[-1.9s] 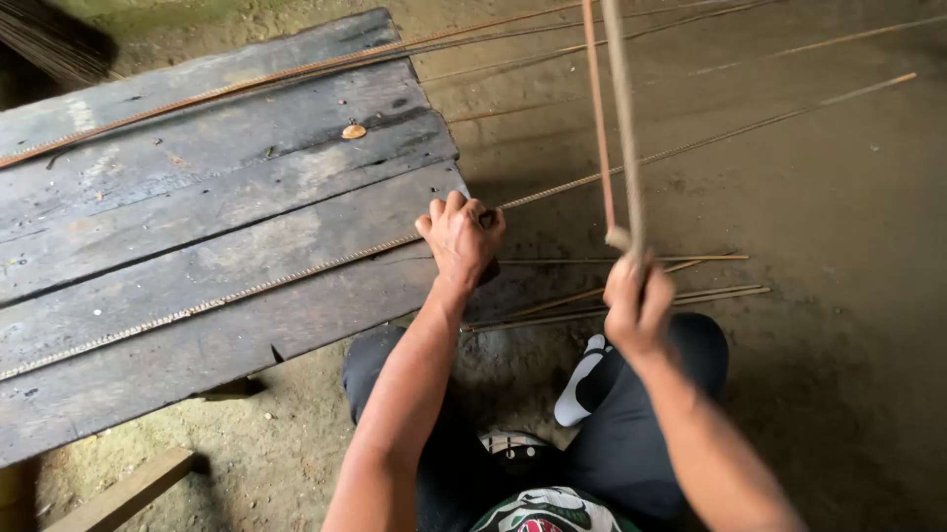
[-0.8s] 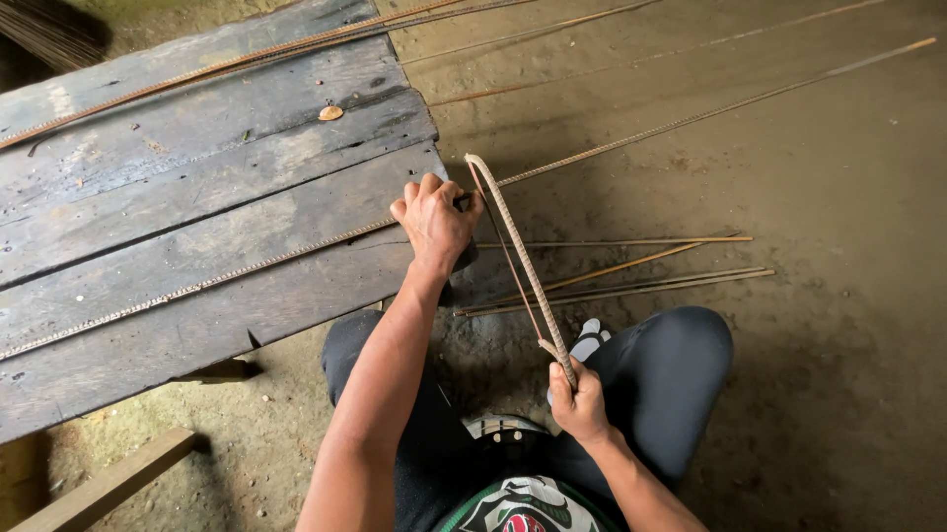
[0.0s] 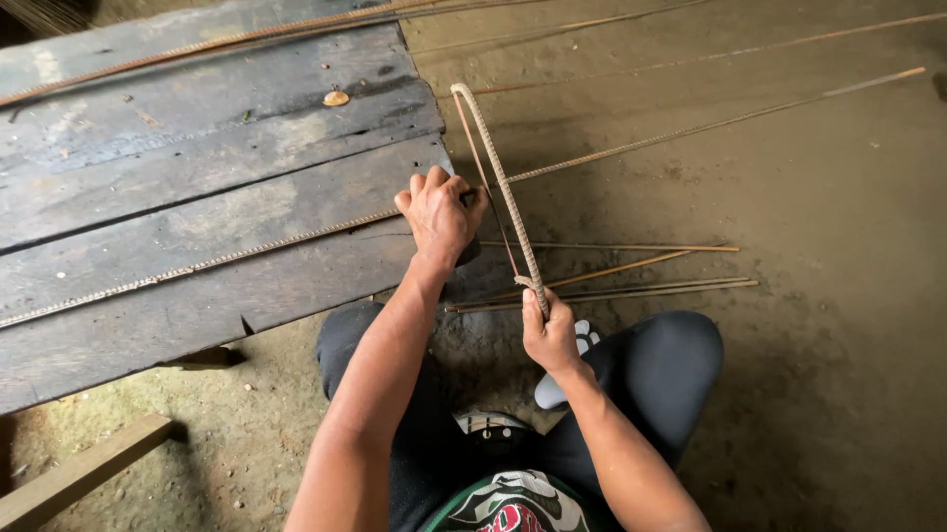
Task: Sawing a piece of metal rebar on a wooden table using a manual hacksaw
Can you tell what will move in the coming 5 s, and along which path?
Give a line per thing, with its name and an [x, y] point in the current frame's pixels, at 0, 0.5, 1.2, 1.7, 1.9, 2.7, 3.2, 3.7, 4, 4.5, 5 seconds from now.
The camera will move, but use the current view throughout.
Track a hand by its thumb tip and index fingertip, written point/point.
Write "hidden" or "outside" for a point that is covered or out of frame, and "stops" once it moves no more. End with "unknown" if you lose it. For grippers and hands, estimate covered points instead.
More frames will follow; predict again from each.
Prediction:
hacksaw with bent rebar frame: [500, 199] [528, 260] [525, 266] [494, 189] [494, 188] [498, 196] [501, 192] [510, 232] [517, 249] [499, 178] [500, 184]
long rebar rod: [462, 194] [454, 196] [459, 195] [461, 194] [460, 194] [463, 193] [471, 190] [486, 192] [479, 191] [441, 197] [435, 199]
left hand: [482, 197]/[465, 196] [478, 192]/[461, 202] [478, 192]/[463, 201] [479, 198]/[463, 198] [478, 199]/[462, 200] [476, 197]/[461, 199] [482, 196]/[465, 197] [472, 202]/[464, 199] [476, 194]/[463, 203] [410, 168]/[398, 170] [345, 185]/[322, 196]
right hand: [528, 293]/[523, 309] [561, 367]/[559, 387] [561, 377]/[564, 395] [525, 280]/[513, 276] [523, 287]/[512, 288] [535, 299]/[532, 325] [531, 291]/[516, 299] [539, 327]/[537, 353] [547, 349]/[535, 327] [525, 273]/[521, 295] [529, 282]/[523, 308]

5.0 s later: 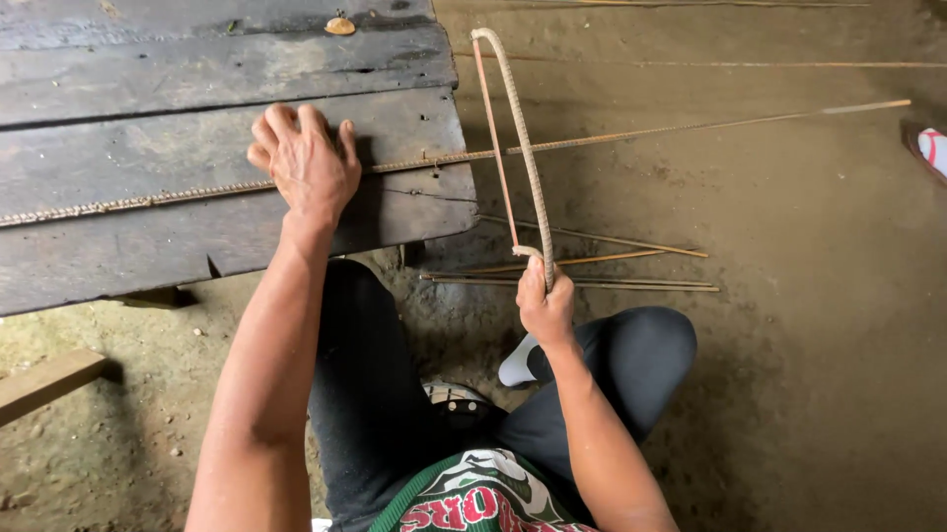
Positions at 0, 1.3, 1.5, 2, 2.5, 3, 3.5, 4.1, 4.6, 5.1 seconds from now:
hacksaw with bent rebar frame: [518, 155] [524, 161] [509, 91] [538, 187] [535, 222] [510, 76] [530, 119] [566, 255] [512, 193] [408, 77]
long rebar rod: [444, 160] [435, 160] [435, 157] [426, 165] [427, 163] [420, 161] [411, 161] [419, 167] stops
left hand: [348, 127]/[320, 134] [357, 135]/[328, 89] [356, 131]/[326, 88] [354, 135]/[326, 90] [353, 134]/[324, 90] [355, 131]/[326, 88] [353, 132]/[326, 89] [354, 134]/[327, 91] [339, 127]/[311, 94] [329, 127]/[316, 131]
right hand: [531, 261]/[520, 288] [537, 265]/[516, 258] [518, 178]/[501, 193] [563, 306]/[543, 291] [544, 327]/[532, 326] [526, 182]/[516, 200] [561, 240]/[544, 254] [575, 371]/[577, 406] [548, 320]/[556, 344] [477, 164]/[512, 183]

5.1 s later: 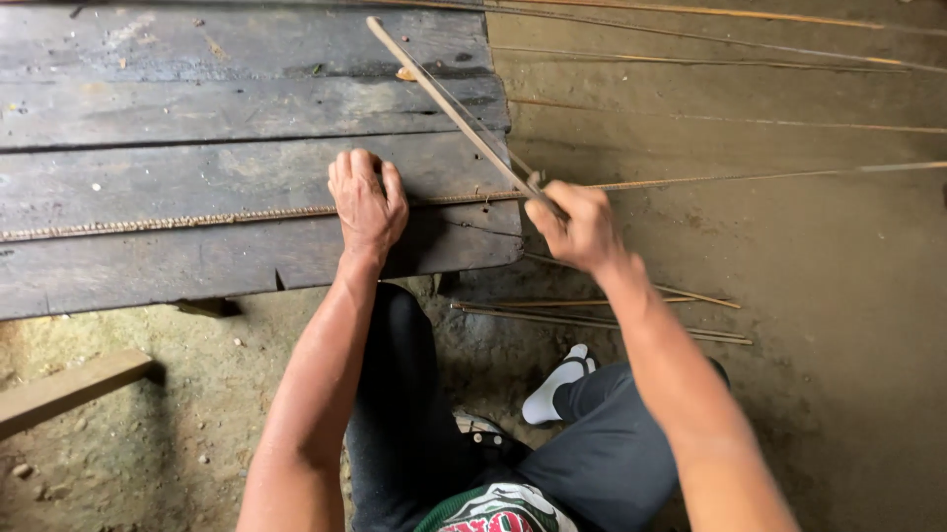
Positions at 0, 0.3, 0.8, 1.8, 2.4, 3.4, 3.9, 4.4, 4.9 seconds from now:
hacksaw with bent rebar frame: [466, 126] [423, 87] [666, 114] stops
long rebar rod: [466, 199] [462, 197] [446, 205] [494, 217] [467, 209] [569, 198] [569, 198] [679, 203] [719, 193]
short rebar piece: [599, 319] [599, 319] [599, 319] [627, 322] [686, 301] [782, 230] [714, 227] [728, 211] [723, 214]
left hand: [389, 164]/[377, 167] [413, 190]/[391, 192] [406, 183]/[394, 191] [384, 184]/[378, 197] [414, 185]/[397, 199] [651, 239]/[681, 190] [624, 206]/[654, 163] [563, 236]/[569, 200] [538, 250]/[520, 236]
right hand: [525, 206]/[555, 226] [481, 153]/[508, 146] [619, 295]/[605, 302] [562, 306]/[559, 317] [620, 275]/[628, 285] [761, 220]/[742, 218] [934, 209]/[916, 205] [917, 183]/[930, 185] [924, 177]/outside

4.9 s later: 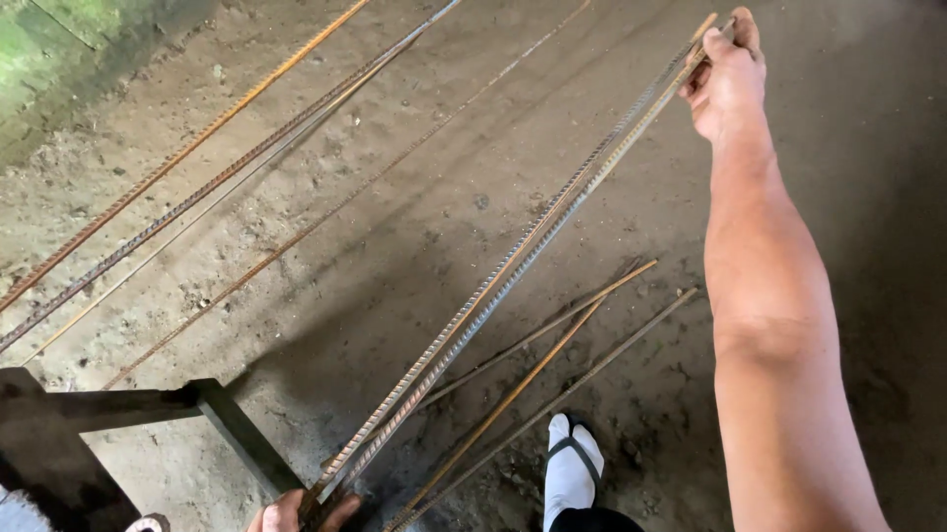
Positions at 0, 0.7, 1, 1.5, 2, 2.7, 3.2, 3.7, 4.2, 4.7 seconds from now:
long rebar rod: [473, 303] [456, 325] [460, 321] [462, 318] [460, 319] [426, 363] outside outside outside outside
short rebar piece: [525, 263] [513, 277] [517, 274] [517, 270] [514, 271] [498, 295] [392, 415] [420, 372] [419, 371] [406, 401]
left hand: [353, 500]/[318, 504] [346, 486]/[305, 490] [354, 486]/[307, 492] [348, 483]/[306, 495] [343, 483]/[304, 495] [345, 476]/[314, 497] [342, 484]/[311, 495] [331, 476]/[308, 478] [339, 477]/[312, 475] [321, 514]/[299, 515]
right hand: [708, 40]/[736, 6] [712, 24]/[715, 17] [718, 25]/[723, 16] [713, 20]/[724, 7] [707, 19]/[725, 9] [700, 26]/[714, 50] [456, 356]/[401, 356] [429, 327]/[405, 367] [426, 314]/[417, 359] [422, 327]/[412, 371]

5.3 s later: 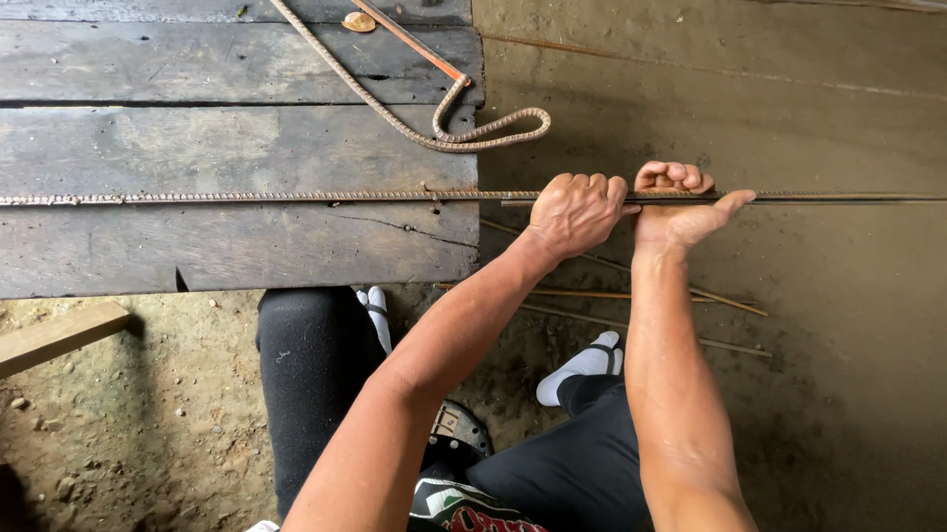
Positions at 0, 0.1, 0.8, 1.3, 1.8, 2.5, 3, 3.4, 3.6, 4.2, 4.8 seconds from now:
long rebar rod: [473, 195] [474, 195] [513, 198] [572, 207] [472, 193] [620, 207] [688, 211] [719, 205] [736, 209] [730, 208] [717, 207]
short rebar piece: [725, 201] [725, 199] [761, 191] [773, 205] [733, 206] [726, 214] [733, 214] [759, 212] [775, 217] [766, 216] [765, 216]
left hand: [632, 204]/[608, 196] [632, 201]/[607, 197] [618, 208]/[595, 202] [596, 214]/[564, 204] [592, 211]/[565, 197] [622, 222]/[593, 211] [595, 220]/[568, 215] [588, 217]/[563, 216] [598, 217]/[573, 221] [591, 220]/[568, 216] [594, 221]/[564, 220]
right hand: [754, 195]/[701, 196] [753, 193]/[701, 199] [753, 186]/[696, 199] [735, 191]/[674, 202] [721, 182]/[665, 199] [760, 201]/[716, 191] outside outside outside outside outside

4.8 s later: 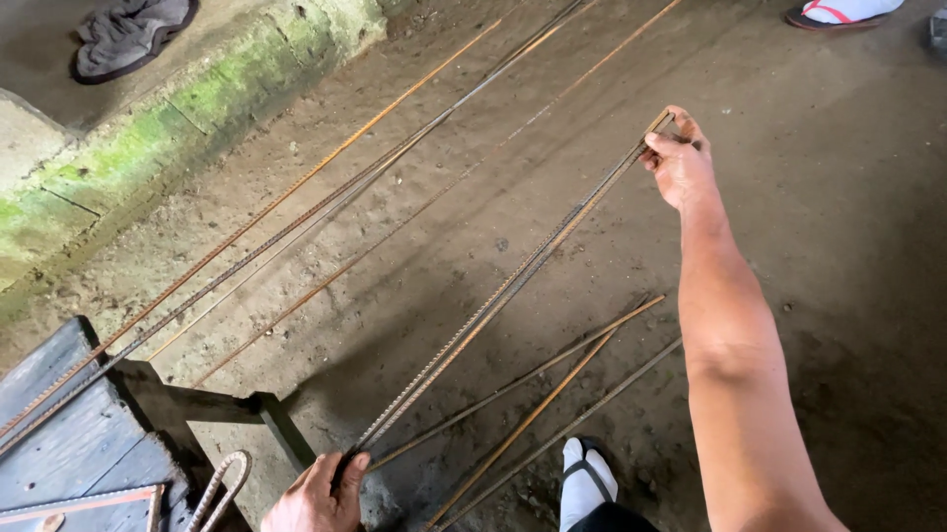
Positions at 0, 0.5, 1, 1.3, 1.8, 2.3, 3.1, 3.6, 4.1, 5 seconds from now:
long rebar rod: [451, 343] [451, 344] [450, 346] [377, 417] outside outside [287, 518] [275, 529] outside outside
short rebar piece: [491, 313] [490, 314] [492, 314] [478, 314] [426, 383] [444, 369] [452, 362] [451, 368] [454, 361] [445, 367]
left hand: [365, 457]/[343, 478] [367, 456]/[339, 482] [366, 460]/[341, 469] [370, 446]/[343, 473] [366, 452]/[348, 458] [381, 440]/[367, 442] [396, 427]/[378, 431] [400, 420]/[391, 418] outside outside
right hand: [648, 138]/[666, 108] [648, 139]/[665, 110] [649, 139]/[666, 113] [627, 139]/[625, 139] [417, 353]/[392, 386] [435, 325]/[443, 365] [443, 320]/[453, 356] [424, 348]/[424, 390] [431, 337]/[436, 374] [432, 344]/[426, 376]

